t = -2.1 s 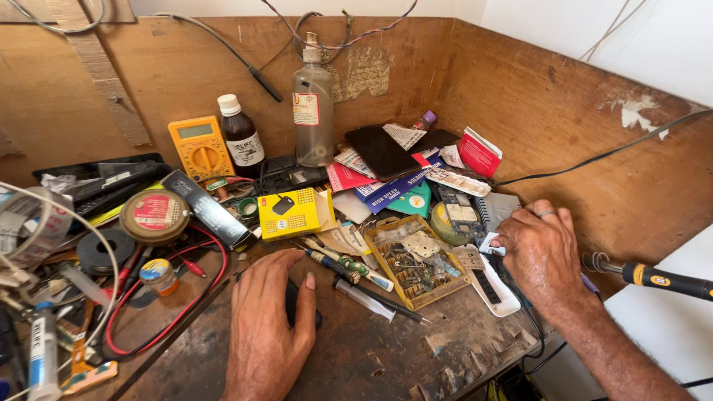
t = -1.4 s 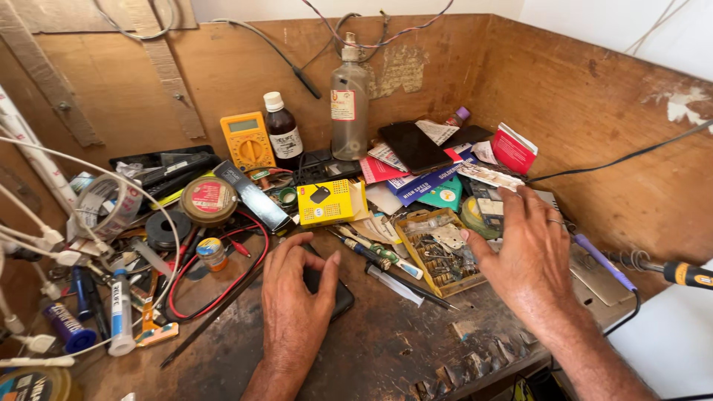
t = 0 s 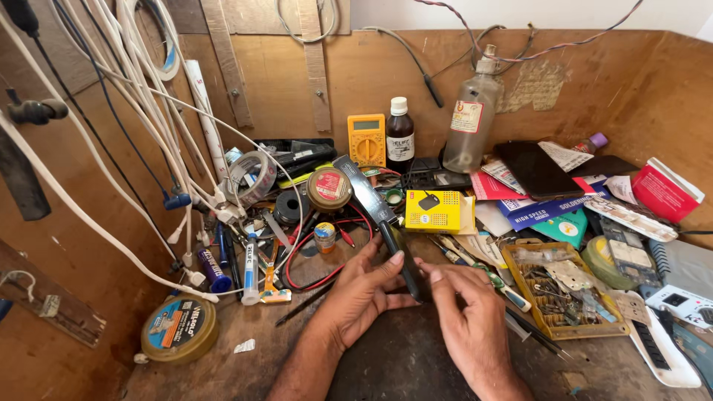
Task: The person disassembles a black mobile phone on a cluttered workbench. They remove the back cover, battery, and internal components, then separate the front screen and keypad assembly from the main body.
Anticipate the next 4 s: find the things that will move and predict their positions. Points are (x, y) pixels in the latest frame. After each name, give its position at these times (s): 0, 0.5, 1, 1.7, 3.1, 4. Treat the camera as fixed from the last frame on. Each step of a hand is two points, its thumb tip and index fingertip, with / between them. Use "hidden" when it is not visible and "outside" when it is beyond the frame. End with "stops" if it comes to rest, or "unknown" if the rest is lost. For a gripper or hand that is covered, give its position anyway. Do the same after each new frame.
black mobile phone: (401, 262) (401, 261) (404, 260) (403, 267) (410, 298) (412, 302)
yellow charger box: (437, 211) (437, 211) (437, 211) (437, 211) (437, 211) (509, 149)
left hand: (400, 255)/(406, 236) (403, 264)/(384, 223) (405, 264)/(384, 226) (395, 263)/(397, 232) (410, 266)/(400, 243) (395, 261)/(393, 241)
right hand: (437, 275)/(427, 266) (424, 300)/(421, 276) (422, 302)/(424, 276) (495, 298)/(507, 292) (488, 272)/(493, 265) (496, 180)/(533, 154)

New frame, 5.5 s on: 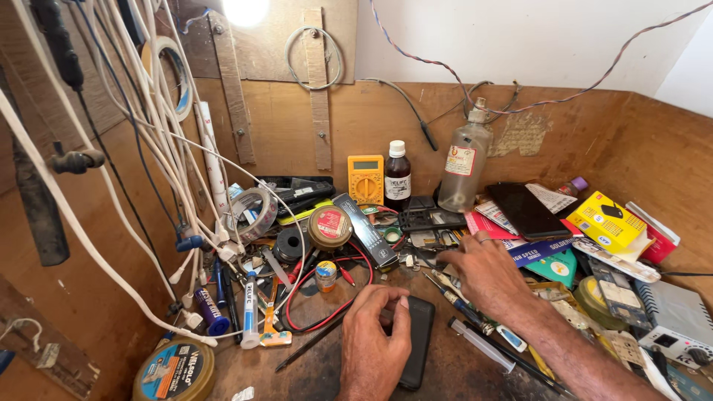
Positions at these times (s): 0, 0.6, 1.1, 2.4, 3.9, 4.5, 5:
black mobile phone: (413, 341) (413, 341) (413, 341) (413, 341) (413, 341) (413, 341) (402, 364)
bunch of small hand tools and brushes: (462, 303) (460, 298) (483, 289) (495, 270) (420, 345) (307, 359) hidden
left hand: (403, 302)/(403, 292) (400, 303)/(402, 294) (401, 302)/(402, 294) (420, 291)/(415, 278) (421, 301)/(426, 315) (313, 320)/(314, 323) (190, 339)/(184, 337)
right hand: (459, 271)/(439, 253) (463, 311)/(475, 302) (476, 289)/(479, 287) (481, 280)/(486, 260) (491, 308)/(494, 296) (367, 368)/(367, 308) (381, 357)/(378, 333)

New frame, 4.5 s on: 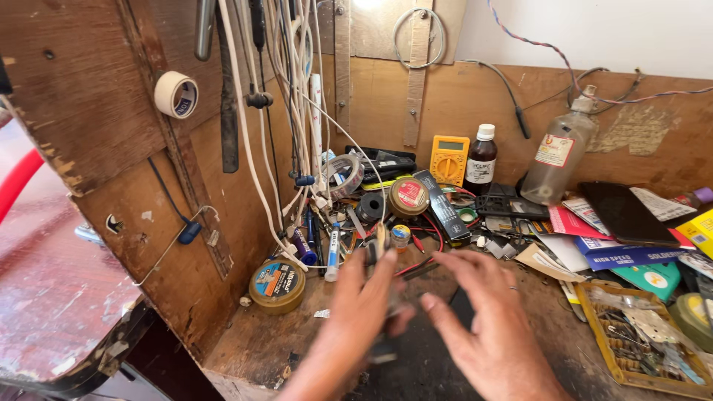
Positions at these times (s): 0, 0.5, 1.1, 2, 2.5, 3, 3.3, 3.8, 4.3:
black mobile phone: (461, 310) (460, 316) (462, 314) (482, 287) (491, 267) (489, 267) (489, 270) (470, 258) (441, 250)
bunch of small hand tools and brushes: (382, 284) hidden hidden (301, 244) stops
left hand: (390, 257)/(389, 263) (291, 256)/(286, 255) (315, 244)/(300, 240) (494, 302)/(467, 260) (500, 255)/(493, 248) (497, 259)/(477, 231) (496, 259)/(474, 233) (472, 245)/(452, 220) (451, 242)/(428, 216)
right hand: (431, 301)/(439, 253) (443, 302)/(443, 282) (461, 291)/(462, 276) (529, 287)/(530, 279) (510, 283)/(510, 269) (510, 311)/(509, 290) (509, 313)/(507, 288) (503, 277)/(503, 268) (450, 231)/(460, 221)

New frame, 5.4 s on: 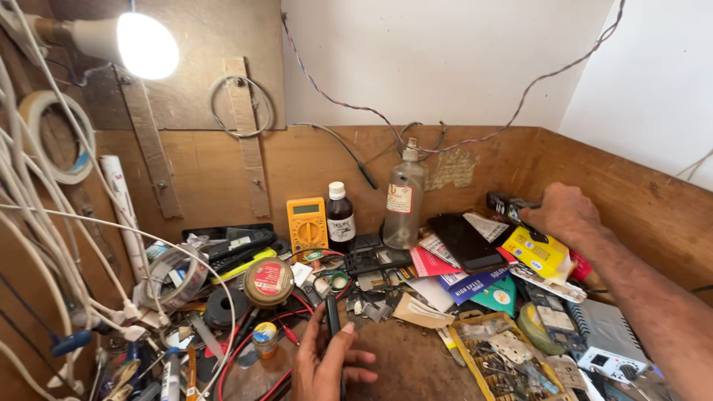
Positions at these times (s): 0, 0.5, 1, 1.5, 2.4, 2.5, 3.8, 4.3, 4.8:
black mobile phone: (334, 334) (344, 345) (352, 350) (353, 358) (360, 358) (362, 358) (381, 374) (370, 377) (373, 387)
flat metal pry tool with blue-white label: (450, 345) (450, 345) (450, 345) (450, 345) (450, 345) (450, 345) (450, 345) (450, 345) (440, 333)
left hand: (346, 325)/(323, 304) (345, 322)/(329, 291) (352, 338)/(329, 297) (358, 352)/(332, 300) (366, 351)/(332, 301) (366, 350)/(332, 299) (344, 346)/(333, 349) (351, 359)/(341, 367) (349, 358)/(339, 360)
right hand: (522, 217)/(548, 214) (481, 222)/(511, 204) (375, 374)/(369, 355) (380, 393)/(373, 371) (391, 395)/(384, 372) (392, 392)/(385, 372) (387, 389)/(401, 357) (376, 390)/(387, 360) (440, 344)/(447, 339)

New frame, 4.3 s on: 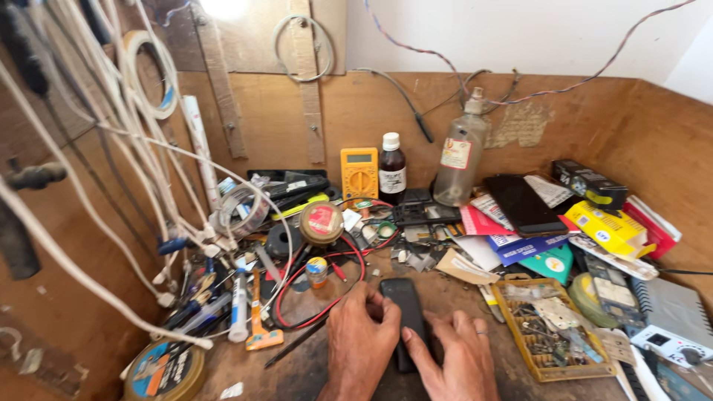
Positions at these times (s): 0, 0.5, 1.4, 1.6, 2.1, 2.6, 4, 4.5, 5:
black mobile phone: (405, 321) (408, 330) (408, 330) (408, 330) (409, 331) (413, 329) (384, 290) stops
flat metal pry tool with blue-white label: (490, 301) (481, 290) (466, 272) (478, 277) (519, 301) (460, 292) (435, 325) (432, 330) (424, 323)
left hand: (388, 303)/(378, 308) (386, 301)/(377, 302) (385, 301)/(377, 303) (385, 302)/(378, 305) (396, 302)/(376, 297) (432, 339)/(389, 307) (395, 278)/(368, 244) stops
right hand: (410, 334)/(423, 310) (479, 302)/(486, 299) (478, 287)/(486, 283) (483, 273)/(491, 274) (543, 310)/(530, 301) (469, 305)/(461, 300) (425, 323)/(425, 301) (420, 323)/(420, 300) (414, 316)/(415, 296)

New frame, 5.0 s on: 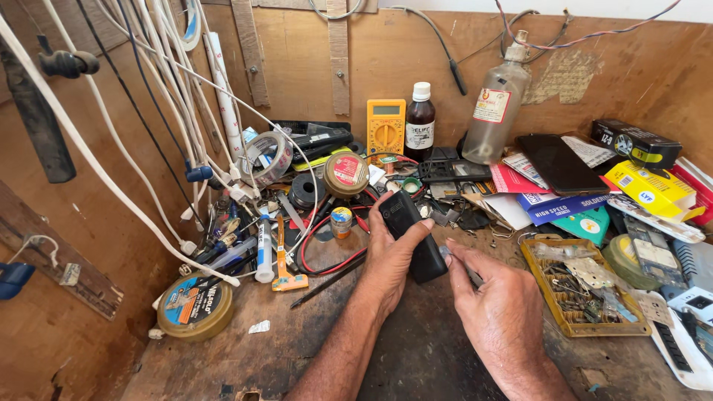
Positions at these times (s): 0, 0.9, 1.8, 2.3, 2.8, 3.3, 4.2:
flat metal pry tool with blue-white label: (461, 266) (455, 264) (448, 249) (441, 229) (451, 242) (449, 241) (442, 218)
left hand: (427, 223)/(395, 194) (423, 218)/(396, 193) (428, 224)/(392, 191) (400, 214)/(400, 196) (407, 216)/(407, 199) (423, 219)/(411, 199) (443, 246)/(399, 199)
right hand: (450, 261)/(451, 242) (448, 255)/(442, 249) (446, 249)/(443, 237) (439, 231)/(441, 219) (445, 238)/(444, 228) (442, 236)/(439, 225) (440, 220)/(440, 208)

